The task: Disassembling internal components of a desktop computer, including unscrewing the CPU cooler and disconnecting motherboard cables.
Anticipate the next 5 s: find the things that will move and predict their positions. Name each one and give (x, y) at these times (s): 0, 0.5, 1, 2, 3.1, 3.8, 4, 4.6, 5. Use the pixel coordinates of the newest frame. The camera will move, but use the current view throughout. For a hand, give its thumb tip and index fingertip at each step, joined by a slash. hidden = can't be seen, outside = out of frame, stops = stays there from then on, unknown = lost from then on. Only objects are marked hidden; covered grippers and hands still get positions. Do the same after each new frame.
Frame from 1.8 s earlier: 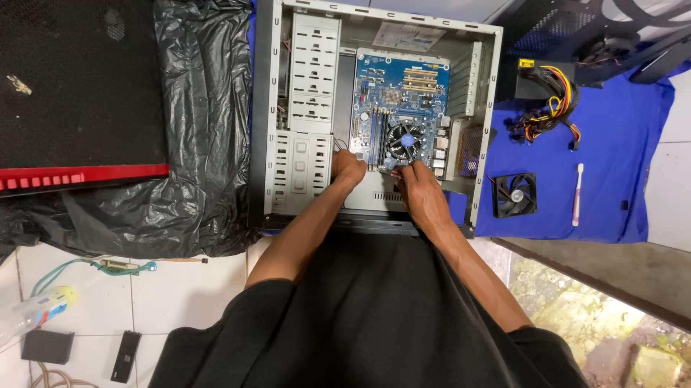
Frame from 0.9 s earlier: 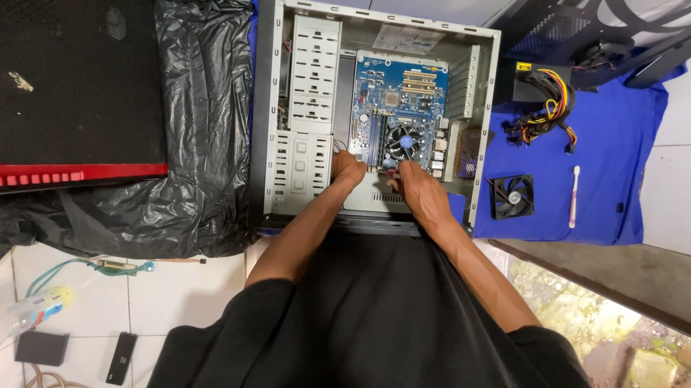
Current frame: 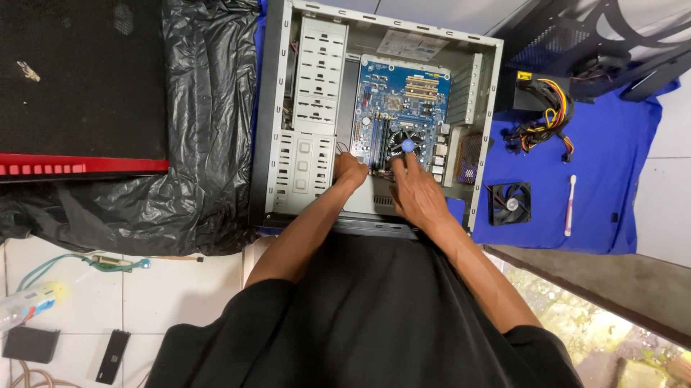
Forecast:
right hand: (402, 189)/(399, 167) (406, 178)/(403, 173) (392, 178)/(404, 171) (399, 175)/(401, 172) (392, 168)/(392, 161) (384, 176)/(398, 177) (392, 174)/(400, 169) (389, 172)/(399, 172) (401, 175)/(401, 172)

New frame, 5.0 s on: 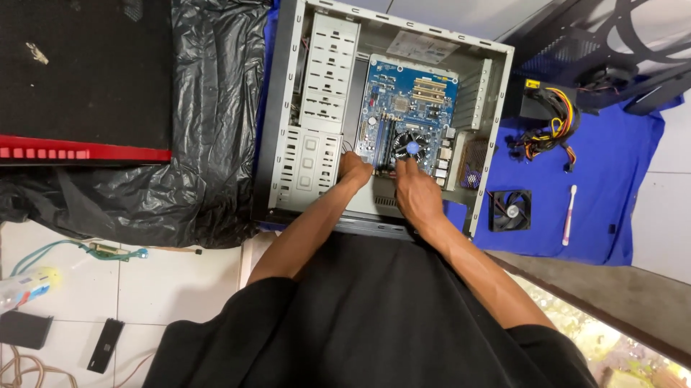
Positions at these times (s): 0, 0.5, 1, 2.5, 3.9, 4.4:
right hand: (406, 176)/(406, 173) (402, 179)/(411, 176) (391, 177)/(404, 176) (387, 173)/(393, 168) (399, 176)/(400, 172) (406, 174)/(409, 174)

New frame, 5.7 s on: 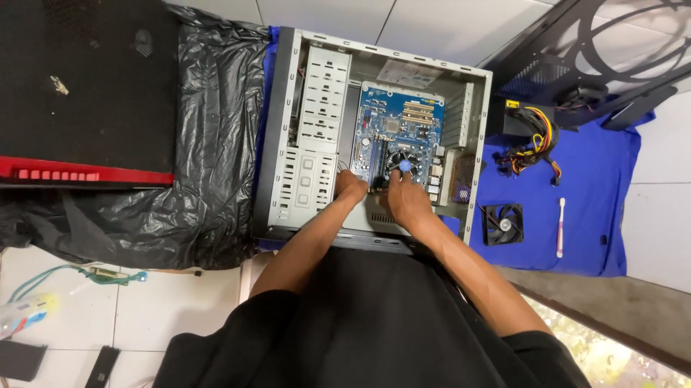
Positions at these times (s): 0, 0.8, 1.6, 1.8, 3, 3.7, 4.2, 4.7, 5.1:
red-handled screwdriver: hidden hidden hidden hidden hidden hidden (436, 204) (500, 227) (526, 251)
left hand: (361, 186)/(357, 185) (360, 186)/(356, 184) (361, 186)/(357, 184) (360, 187)/(356, 184) (360, 187)/(356, 185) (358, 186)/(355, 186) (358, 182)/(347, 179) stops
right hand: (396, 188)/(398, 182) (385, 192)/(389, 186) (400, 195)/(394, 188) (392, 194)/(390, 188) (391, 195)/(388, 195) (383, 197)/(383, 194) (426, 208)/(441, 203) (496, 230)/(504, 226) (526, 262)/(526, 257)

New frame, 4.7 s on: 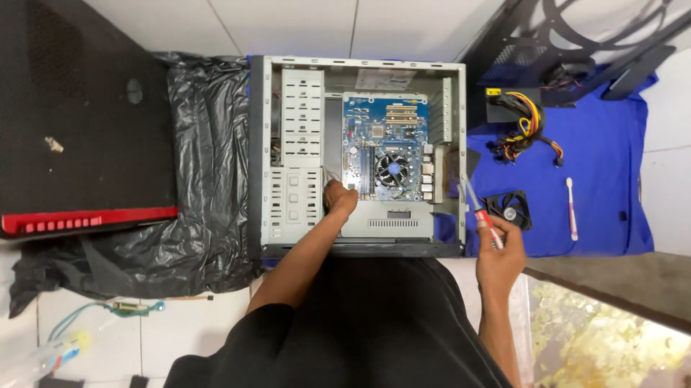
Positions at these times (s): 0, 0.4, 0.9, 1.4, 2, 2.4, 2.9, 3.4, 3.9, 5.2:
red-handled screwdriver: (483, 219) (520, 240) (474, 255) (468, 234) (469, 232) (466, 231) (464, 232) (466, 231) (473, 238) (473, 238)
left hand: (349, 189)/(339, 187) (348, 187)/(337, 186) (363, 190)/(341, 177) (361, 199)/(338, 184) (335, 193)/(334, 192) (332, 195)/(338, 197) (335, 195)/(339, 197) (340, 199)/(334, 199) (331, 195)/(337, 197) (336, 207)/(337, 202)
right hand: (481, 222)/(490, 218) (524, 251)/(525, 247) (466, 271)/(477, 257) (467, 249)/(471, 234) (471, 242)/(471, 231) (467, 243)/(472, 232) (465, 243)/(470, 232) (470, 240)/(471, 233) (502, 219)/(526, 209) (553, 167)/(560, 170)

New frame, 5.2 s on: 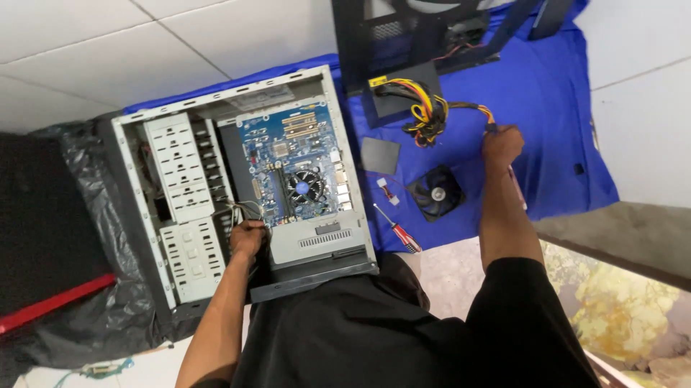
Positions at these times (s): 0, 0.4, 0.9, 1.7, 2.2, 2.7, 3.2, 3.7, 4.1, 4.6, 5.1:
red-handled screwdriver: (401, 232) (401, 232) (401, 232) (401, 232) (401, 232) (401, 232) (407, 237) (444, 234) (305, 264) (287, 266) (270, 258)
small silver screw: hidden hidden hidden hidden hidden (251, 278) (254, 258) (241, 253) (238, 254) (238, 251) hidden
left hand: (261, 232)/(263, 226) (261, 231)/(266, 226) (260, 235)/(263, 225) (128, 299)/(151, 297) (130, 298)/(117, 286) (255, 279)/(257, 269) (250, 258)/(248, 250) (234, 258)/(238, 248) (228, 255)/(234, 248) (232, 254)/(236, 246) (189, 284)/(190, 289)
right hand: (493, 131)/(501, 133) (485, 150)/(494, 153) (481, 169)/(490, 179) (449, 190)/(447, 188) (283, 245)/(280, 234) (254, 287)/(247, 286) (411, 250)/(414, 232) (451, 262)/(453, 243) (293, 283)/(295, 270) (279, 288)/(277, 280) (265, 276)/(266, 264)

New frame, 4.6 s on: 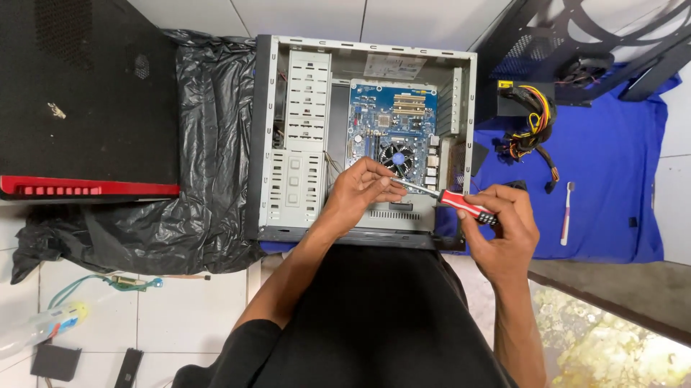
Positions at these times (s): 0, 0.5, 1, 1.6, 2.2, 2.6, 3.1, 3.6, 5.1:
red-handled screwdriver: (448, 198) (408, 195) (282, 214) (249, 218) (234, 214) (228, 217) hidden hidden hidden
open grey computer case: (361, 143) (361, 143) (371, 139) (357, 145) (350, 147) (342, 146) (308, 156) stops
left hand: (386, 180)/(390, 174) (338, 195)/(339, 199) (249, 210)/(251, 206) (244, 209)/(250, 206) (239, 211)/(248, 201) (242, 216)/(245, 199) (248, 220)/(242, 205) (256, 219)/(255, 212) (257, 227)/(260, 214)
right hand: (460, 207)/(469, 197) (427, 201)/(433, 190) (287, 217)/(292, 207) (261, 220)/(262, 213) (244, 219)/(254, 210) (237, 219)/(250, 206) (235, 215)/(238, 202) (244, 211)/(252, 202) (254, 211)/(263, 203)

